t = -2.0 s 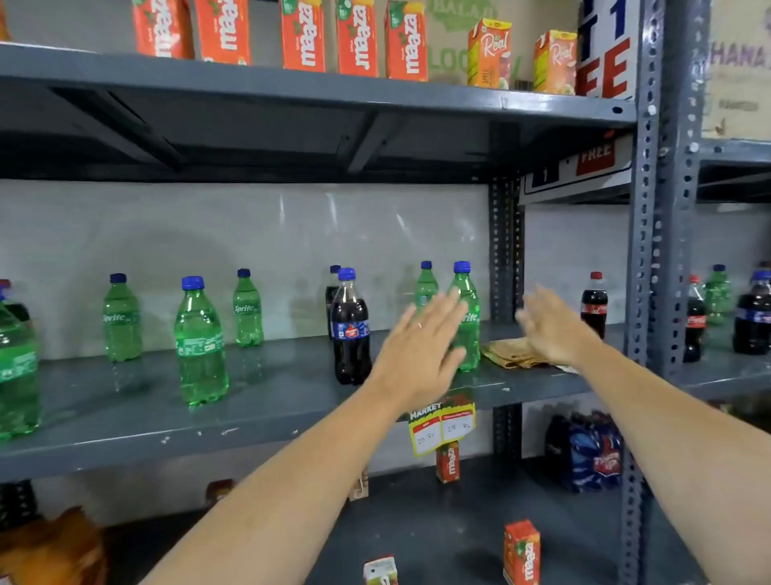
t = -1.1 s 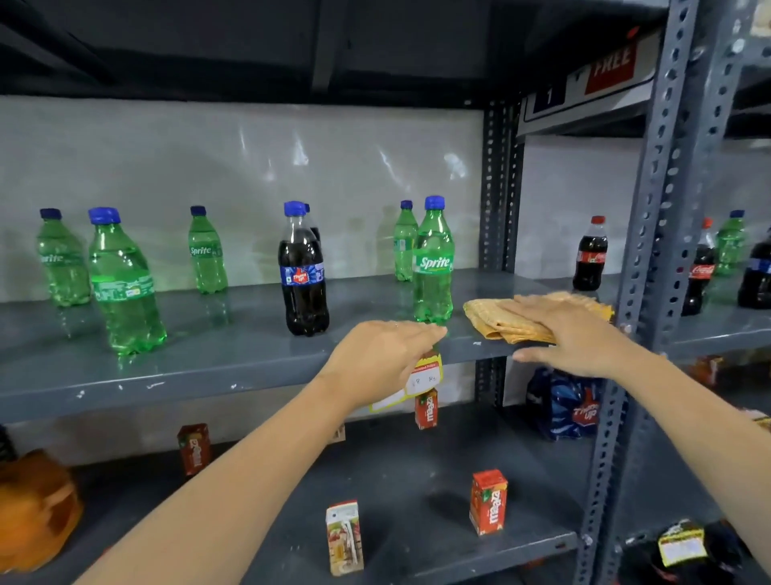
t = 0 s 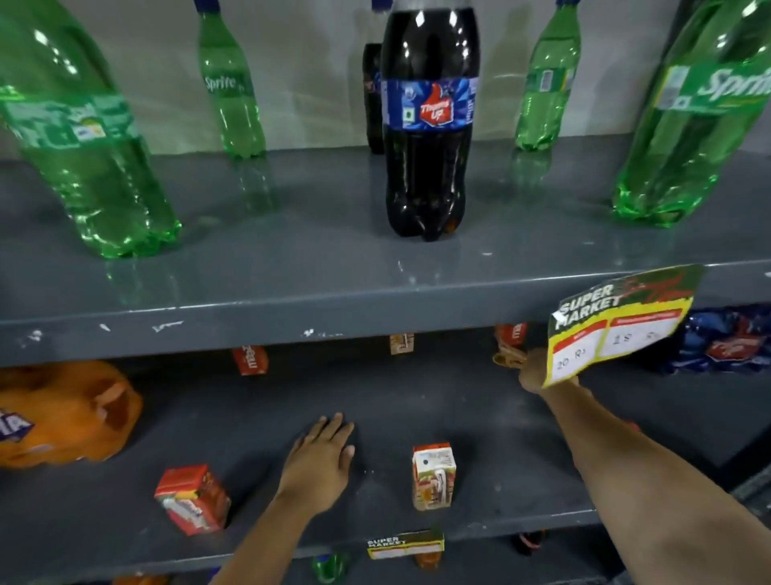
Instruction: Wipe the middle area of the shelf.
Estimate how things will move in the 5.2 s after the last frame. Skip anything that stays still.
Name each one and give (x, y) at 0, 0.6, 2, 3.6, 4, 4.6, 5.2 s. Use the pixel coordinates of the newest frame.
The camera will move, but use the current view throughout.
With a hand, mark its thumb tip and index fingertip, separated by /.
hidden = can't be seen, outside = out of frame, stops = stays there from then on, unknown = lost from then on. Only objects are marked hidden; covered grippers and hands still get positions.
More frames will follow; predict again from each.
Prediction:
yellow checked rag: (513, 358) (486, 347) (530, 531) (548, 549) (286, 487) (268, 528) (341, 439)
left hand: (351, 442)/(350, 416) (347, 442)/(348, 415) (346, 451)/(347, 415) (340, 445)/(340, 413) (249, 390)/(272, 367) (199, 461)/(226, 416) (202, 460)/(225, 417)
right hand: (526, 367)/(530, 356) (489, 367)/(502, 355) (527, 547)/(489, 542) outside (339, 515)/(307, 459) (296, 547)/(268, 513) (350, 440)/(346, 422)

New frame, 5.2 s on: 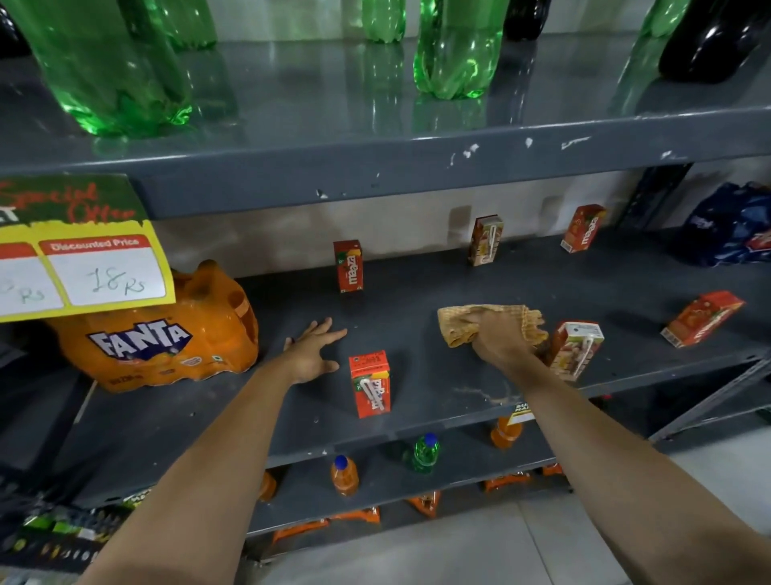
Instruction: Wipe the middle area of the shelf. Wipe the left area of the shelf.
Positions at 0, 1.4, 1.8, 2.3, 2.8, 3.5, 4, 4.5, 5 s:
yellow checked rag: (488, 324) (457, 352) (473, 398) (470, 406) (446, 361) (287, 392) (143, 404) (172, 399) (245, 405)
left hand: (336, 364)/(343, 327) (335, 363)/(343, 327) (335, 363)/(338, 327) (302, 384)/(301, 353) (303, 384)/(302, 352) (211, 412)/(231, 388) (147, 366)/(176, 366) (58, 335)/(132, 358) (51, 334)/(111, 348)
right hand: (481, 331)/(465, 320) (470, 365)/(439, 350) (478, 428)/(435, 398) (474, 445)/(432, 416) (433, 372)/(427, 357) (283, 396)/(275, 385) (154, 412)/(128, 373) (182, 403)/(165, 388) (251, 388)/(255, 384)

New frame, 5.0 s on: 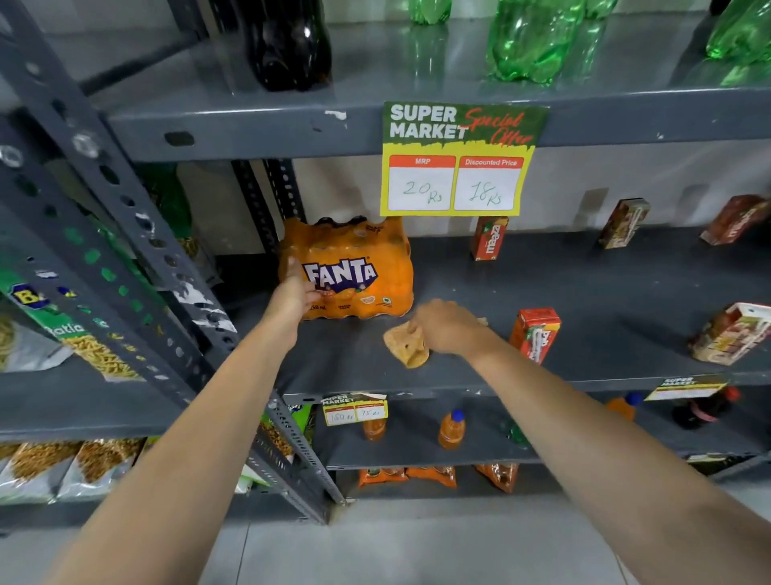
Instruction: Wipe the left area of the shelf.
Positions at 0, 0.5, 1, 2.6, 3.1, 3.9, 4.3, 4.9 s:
yellow checked rag: (416, 341) (388, 337) (456, 315) (459, 278) (471, 300) (546, 257) (615, 353) (618, 334)
left hand: (295, 258)/(317, 279) (288, 275)/(318, 287) (361, 349)/(354, 329) (362, 355)/(369, 325) (452, 339)/(446, 316) (463, 342)/(464, 313) (463, 345)/(464, 314) (571, 284)/(565, 271)
right hand: (426, 327)/(421, 326) (392, 331)/(386, 329) (455, 317)/(447, 311) (440, 266)/(450, 277) (480, 296)/(474, 303) (550, 264)/(544, 256) (616, 371)/(568, 347) (629, 345)/(603, 328)

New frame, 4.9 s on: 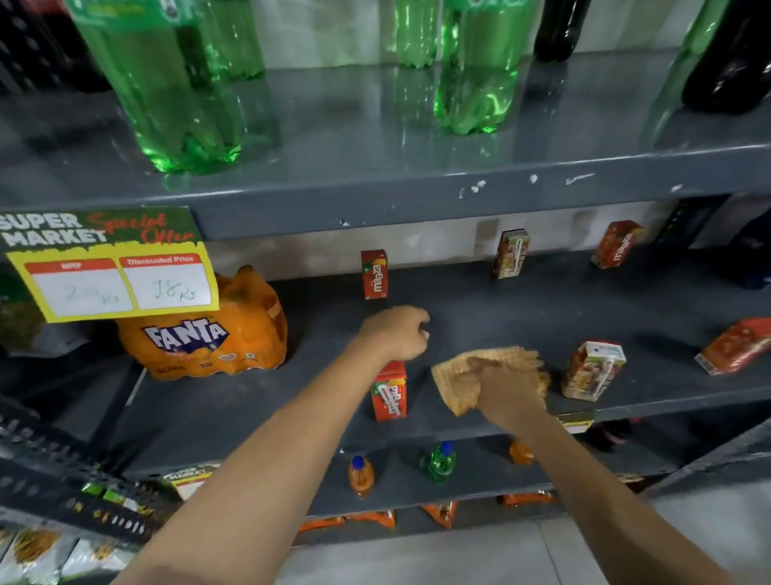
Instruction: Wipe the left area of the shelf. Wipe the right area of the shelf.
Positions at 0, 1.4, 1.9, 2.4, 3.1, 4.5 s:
yellow checked rag: (484, 375) (528, 350) (624, 354) (664, 360) (520, 363) (527, 431)
left hand: (424, 330)/(427, 314) (448, 351)/(436, 321) stops
right hand: (491, 388)/(473, 368) (548, 330)/(524, 363) (632, 353)/(601, 359) (659, 347)/(642, 343) (547, 384)/(532, 343) (530, 409)/(516, 403)

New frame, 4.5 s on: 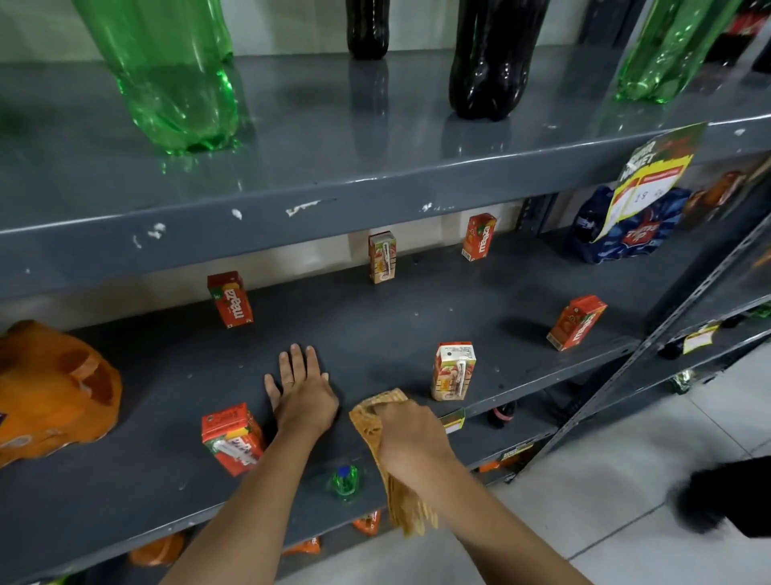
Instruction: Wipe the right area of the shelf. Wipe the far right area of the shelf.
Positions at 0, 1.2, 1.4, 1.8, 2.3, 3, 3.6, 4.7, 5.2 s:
yellow checked rag: (392, 452) (516, 365) (512, 362) (486, 339) (505, 358) (432, 433) (426, 429) (507, 417) (526, 365)
left hand: (320, 373)/(304, 344) (389, 361)/(395, 330) (448, 404)/(433, 345) (461, 382)/(444, 360) (444, 386)/(434, 362) (376, 402)/(366, 383) (360, 414)/(364, 384) (372, 410)/(364, 382) (389, 386)/(379, 362)
right hand: (392, 429)/(382, 422) (524, 373)/(489, 366) (519, 369)/(488, 358) (506, 342)/(481, 333) (500, 373)/(463, 360) (456, 434)/(421, 415) (450, 441)/(421, 426) (519, 403)/(492, 399) (539, 371)/(516, 365)

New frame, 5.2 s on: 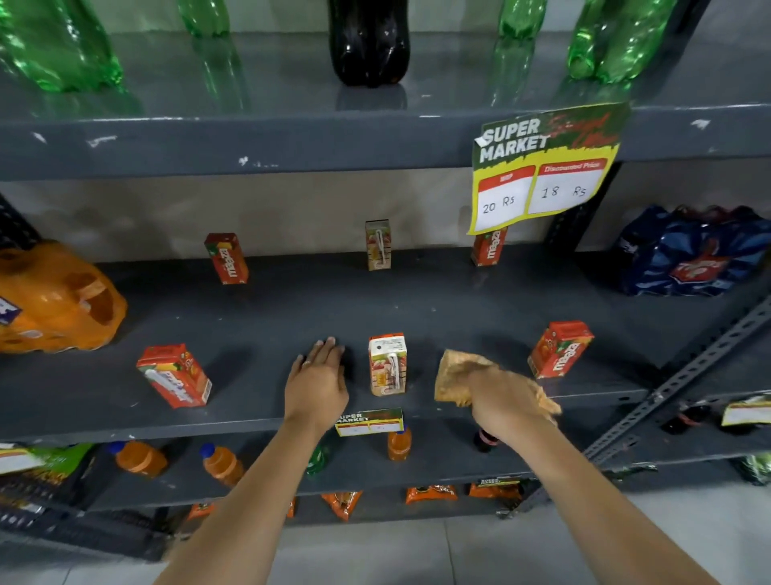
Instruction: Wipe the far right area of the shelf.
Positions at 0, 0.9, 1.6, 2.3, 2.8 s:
yellow checked rag: (479, 380) (529, 321) (566, 306) (617, 416) outside
left hand: (336, 367)/(338, 343) (468, 361)/(463, 325) (476, 363)/(470, 329) (478, 357)/(470, 329) (553, 298)/(578, 256)
right hand: (488, 389)/(471, 379) (542, 318)/(525, 329) (562, 300)/(553, 285) (603, 380)/(599, 387) outside

